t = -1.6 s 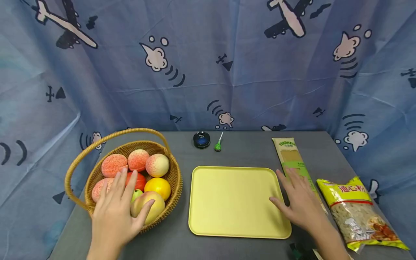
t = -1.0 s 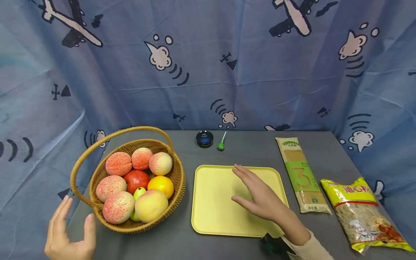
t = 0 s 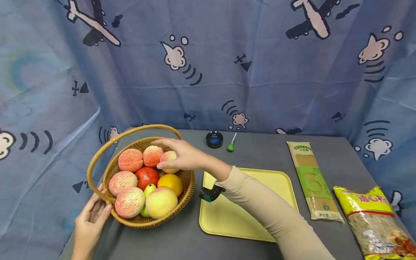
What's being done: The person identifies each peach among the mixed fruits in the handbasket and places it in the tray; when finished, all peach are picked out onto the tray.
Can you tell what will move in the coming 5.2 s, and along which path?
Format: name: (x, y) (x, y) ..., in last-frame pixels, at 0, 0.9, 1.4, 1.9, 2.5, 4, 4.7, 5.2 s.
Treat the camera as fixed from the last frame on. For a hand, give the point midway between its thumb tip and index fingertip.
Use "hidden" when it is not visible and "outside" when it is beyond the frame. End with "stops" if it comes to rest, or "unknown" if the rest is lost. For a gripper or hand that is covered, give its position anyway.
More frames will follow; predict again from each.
small pink peach: (131, 160) (130, 161) (129, 161) (128, 157) (128, 162) (219, 170) (221, 170) (218, 168)
right hand: (162, 155) (136, 155) (136, 161) (135, 157) (137, 161) (230, 169) (232, 171) (229, 162)

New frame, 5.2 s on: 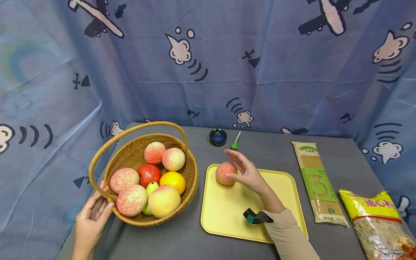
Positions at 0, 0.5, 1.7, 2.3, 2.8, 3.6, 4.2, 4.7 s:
yellow peach with red blush: (164, 201) (164, 201) (164, 201) (163, 199) (169, 182) (235, 169) (257, 175) (257, 176)
right hand: (233, 162) (203, 170) (169, 197) (169, 198) (175, 181) (241, 168) (262, 171) (262, 173)

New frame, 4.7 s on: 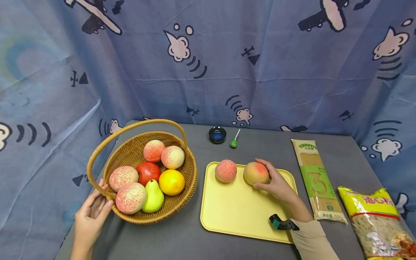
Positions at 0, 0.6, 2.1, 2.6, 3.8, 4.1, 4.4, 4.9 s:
oval speckled pink peach: (124, 178) (124, 178) (124, 178) (124, 178) (121, 170) (121, 167) (135, 165) (196, 163)
right hand: (261, 171) (265, 161) (142, 160) (133, 166) (126, 165) (128, 162) (143, 161) (204, 159)

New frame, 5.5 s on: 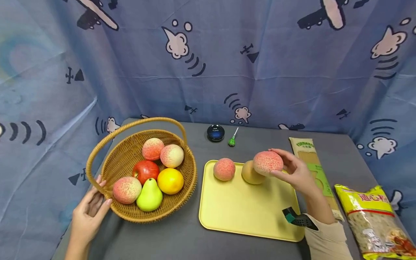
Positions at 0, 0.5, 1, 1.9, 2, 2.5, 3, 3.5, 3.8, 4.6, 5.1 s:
oval speckled pink peach: (268, 163) (284, 171) (281, 177) stops
large speckled pink peach: (127, 190) (127, 190) (127, 190) (127, 190) (127, 190) (127, 190) (127, 190) (127, 190) (126, 191) (125, 190) (130, 175)
right hand: (278, 160) (293, 166) (290, 172) (289, 165) (278, 166) (222, 168) (152, 167) (124, 173) (129, 183) (130, 187) (136, 173)

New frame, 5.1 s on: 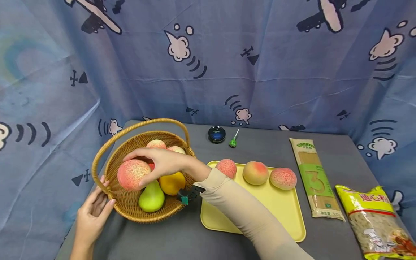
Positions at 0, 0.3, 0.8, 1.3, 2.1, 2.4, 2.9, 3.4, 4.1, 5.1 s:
large speckled pink peach: (134, 175) (155, 170) (205, 180) (225, 195) (222, 202) (223, 206) stops
right hand: (139, 173) (162, 168) (213, 178) (232, 194) (229, 200) (229, 204) (230, 202) (222, 183) (167, 152) (158, 146)

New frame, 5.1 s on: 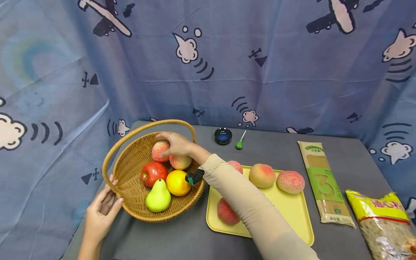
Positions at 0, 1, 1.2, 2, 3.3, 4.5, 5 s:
red and cream speckled peach: (161, 151) (162, 153) (161, 153) (155, 153) (176, 161) (262, 203) (262, 209)
right hand: (165, 146) (167, 152) (167, 152) (163, 150) (186, 158) (274, 199) (274, 206)

